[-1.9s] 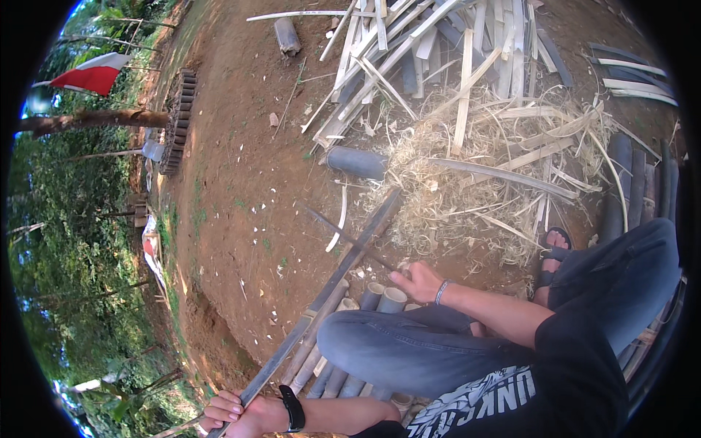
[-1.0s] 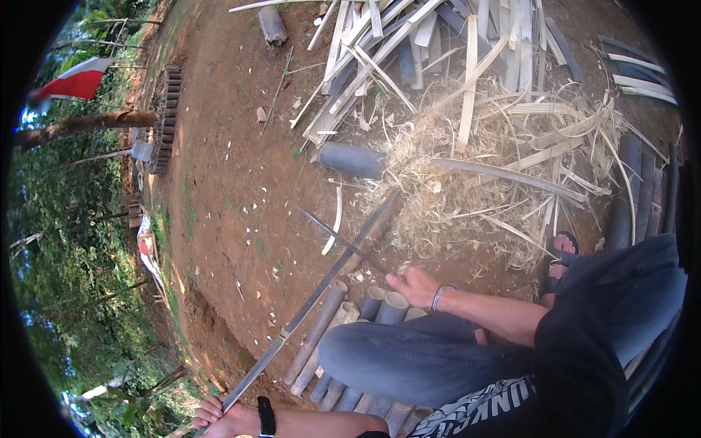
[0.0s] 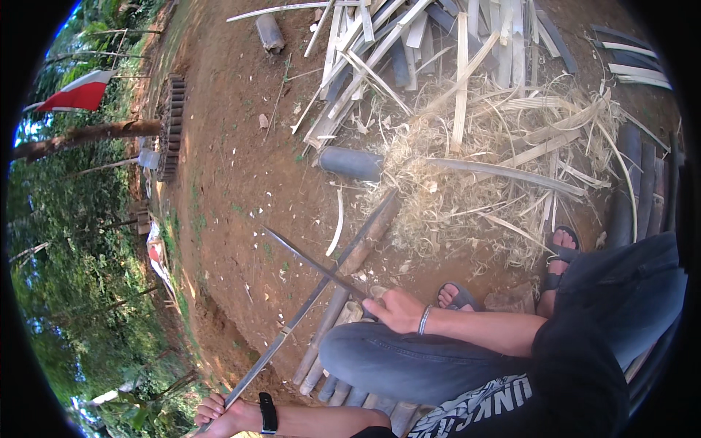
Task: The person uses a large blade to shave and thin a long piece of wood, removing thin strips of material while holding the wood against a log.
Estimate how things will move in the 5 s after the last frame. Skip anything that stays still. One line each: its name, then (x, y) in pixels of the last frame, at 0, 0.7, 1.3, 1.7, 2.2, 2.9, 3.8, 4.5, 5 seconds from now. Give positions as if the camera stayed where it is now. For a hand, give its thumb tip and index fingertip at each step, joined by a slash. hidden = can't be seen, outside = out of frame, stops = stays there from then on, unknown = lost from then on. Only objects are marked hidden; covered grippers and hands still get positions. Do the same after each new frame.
long bamboo strip: (288, 328) (284, 327) (284, 327) (284, 325) (285, 321) (272, 380) (254, 367) (253, 325) (256, 338)
machete: (323, 270) (330, 255) (366, 226) (399, 211) (363, 222) (303, 299) (371, 248) (357, 244) (344, 241)
left hand: outside/(206, 420) outside/(198, 418) outside/(197, 421) outside/(195, 418) outside/(188, 419) (220, 437)/(235, 407) (204, 422)/(225, 394) (173, 382)/(198, 363) (180, 402)/(207, 382)
right hand: (363, 307)/(390, 316) (368, 297)/(394, 306) (390, 264)/(414, 281) (405, 247)/(422, 266) (389, 258)/(410, 277) (359, 333)/(390, 334) (392, 283)/(415, 305) (386, 277)/(412, 291) (378, 280)/(403, 296)

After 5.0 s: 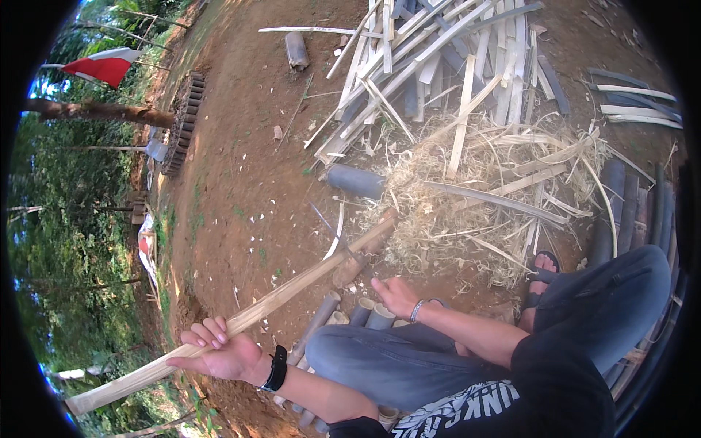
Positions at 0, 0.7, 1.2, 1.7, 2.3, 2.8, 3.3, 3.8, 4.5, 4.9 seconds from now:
long bamboo strip: (257, 311) (251, 334) (253, 340) (255, 346) (271, 343) (277, 328) stops
machete: (344, 245) (330, 265) (325, 275) (338, 278) (367, 253) (356, 251) (367, 248) (370, 243) (306, 294) (347, 254)
left hand: (168, 364)/(201, 346) (188, 392)/(223, 371) (189, 402)/(221, 382) (199, 395)/(225, 370) (207, 410)/(233, 381) (200, 402)/(223, 376) (197, 403)/(221, 376) (195, 402)/(221, 375) (198, 401)/(224, 377) (192, 399)/(217, 370)
right hand: (371, 284)/(392, 303) (364, 298)/(387, 319) (364, 311)/(391, 329) (376, 306)/(403, 322) (388, 291)/(412, 310) (380, 286)/(405, 305) (386, 278)/(411, 296) (391, 276)/(411, 296) (359, 310)/(384, 321) (372, 291)/(394, 310)

